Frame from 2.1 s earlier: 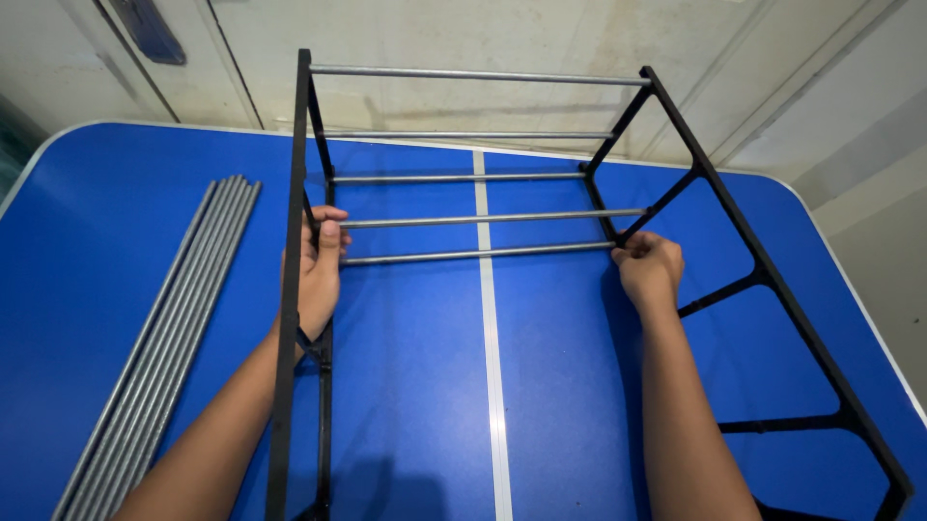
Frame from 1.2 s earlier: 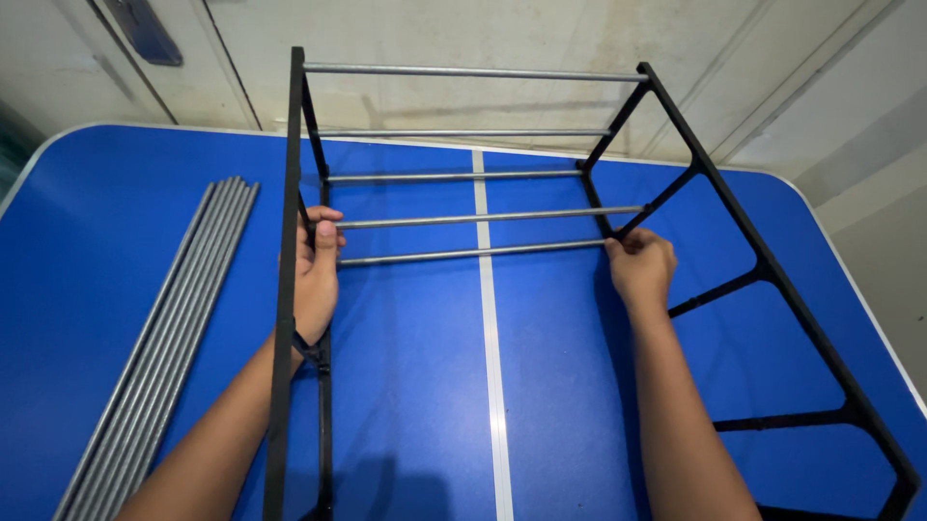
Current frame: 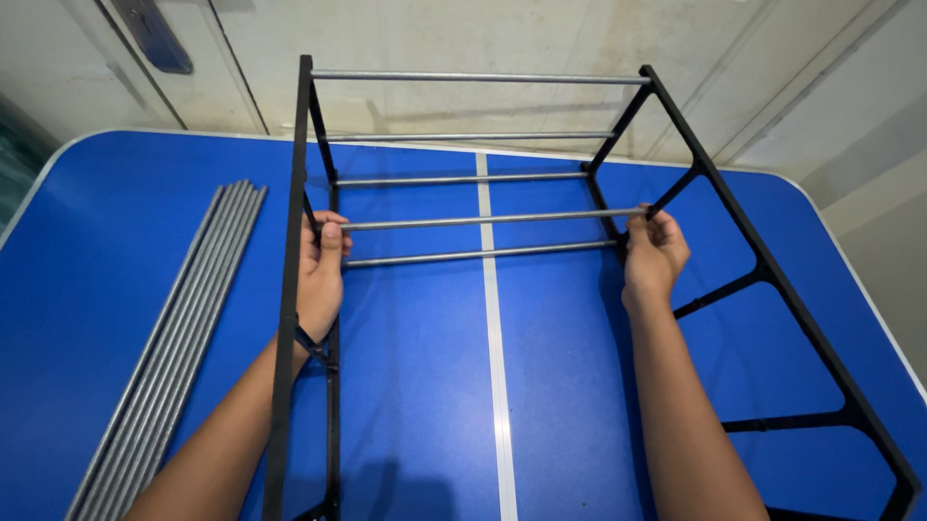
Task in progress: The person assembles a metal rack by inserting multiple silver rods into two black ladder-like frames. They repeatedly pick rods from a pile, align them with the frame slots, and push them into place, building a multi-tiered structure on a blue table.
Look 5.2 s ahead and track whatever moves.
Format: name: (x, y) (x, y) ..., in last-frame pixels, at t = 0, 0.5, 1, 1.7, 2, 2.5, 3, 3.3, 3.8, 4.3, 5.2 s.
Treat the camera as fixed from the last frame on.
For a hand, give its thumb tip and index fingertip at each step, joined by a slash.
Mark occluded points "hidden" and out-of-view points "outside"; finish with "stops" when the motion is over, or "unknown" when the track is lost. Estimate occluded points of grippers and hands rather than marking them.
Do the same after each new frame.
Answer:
silver metal rod: (487, 219) (487, 220) (488, 219) (487, 218) (490, 218) (487, 223) (489, 222) (490, 223) (489, 222) (501, 235) (501, 235)
black ladder-like frame: (300, 330) (296, 331) (293, 331) (296, 331) (295, 331) (290, 332) (307, 333) (298, 331) (297, 333) (333, 327) (330, 316)
black ladder-like frame: (724, 291) (723, 291) (722, 292) (722, 291) (726, 296) (725, 299) (720, 297) (717, 301) (718, 303) (714, 336) (714, 336)
left hand: (337, 223)/(346, 225) (335, 222)/(346, 223) (334, 223)/(345, 223) (336, 224)/(345, 224) (337, 226)/(343, 220) (326, 218)/(346, 224) (353, 233)/(341, 207) (343, 225)/(328, 193) (351, 227)/(313, 182) (340, 228)/(333, 189) (261, 323)/(228, 294)
right hand: (635, 213)/(639, 208) (639, 209)/(636, 207) (639, 211)/(636, 210) (650, 209)/(643, 205) (650, 208)/(639, 212) (638, 207)/(635, 214) (647, 205)/(635, 211) (668, 210)/(642, 192) (671, 209)/(651, 187) (660, 223)/(699, 223) (488, 283)/(473, 281)

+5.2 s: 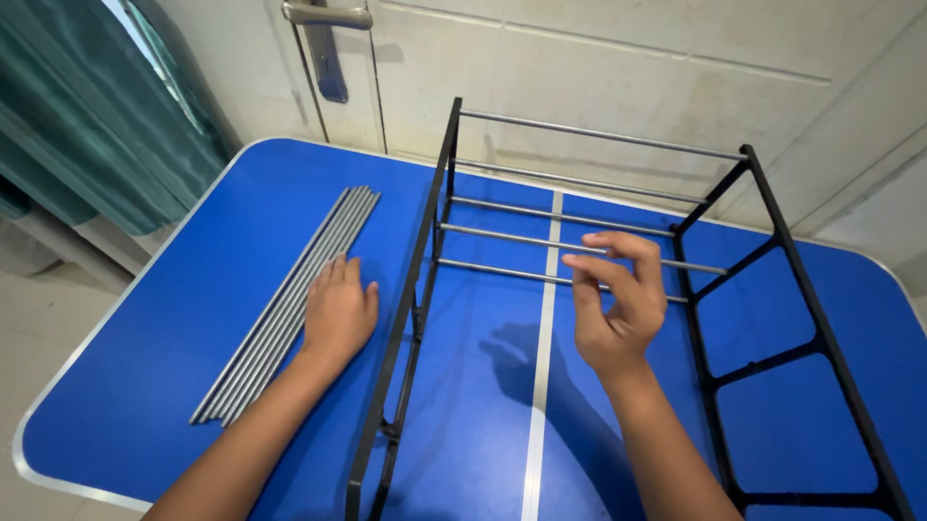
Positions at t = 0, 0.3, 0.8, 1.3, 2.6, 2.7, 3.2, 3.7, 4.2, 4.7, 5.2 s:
silver metal rod: hidden (320, 298) (327, 298) (358, 263) (618, 178) (615, 182) (632, 189) (625, 189) (626, 201) stops
black ladder-like frame: (413, 311) (413, 311) (413, 311) (413, 311) (413, 311) (413, 311) (405, 312) (401, 309) (399, 311) (381, 305) (386, 303)
left hand: (374, 287)/(355, 258) (365, 290)/(359, 264) (346, 275)/(340, 258) (477, 273)/(511, 250) (445, 147)/(440, 123) (442, 152)/(433, 132) (448, 185)/(437, 153) (447, 187)/(442, 156) (448, 186)/(440, 159) (449, 182)/(442, 145) (467, 183)/(478, 163)
right hand: (579, 263)/(570, 255) (588, 262)/(581, 255) (582, 266)/(574, 261) (552, 278)/(561, 247) (597, 187)/(614, 182) (598, 188)/(613, 184) (609, 192)/(624, 190) (602, 191)/(618, 189) (595, 195)/(612, 197) (593, 198)/(613, 199) (779, 246)/(816, 220)

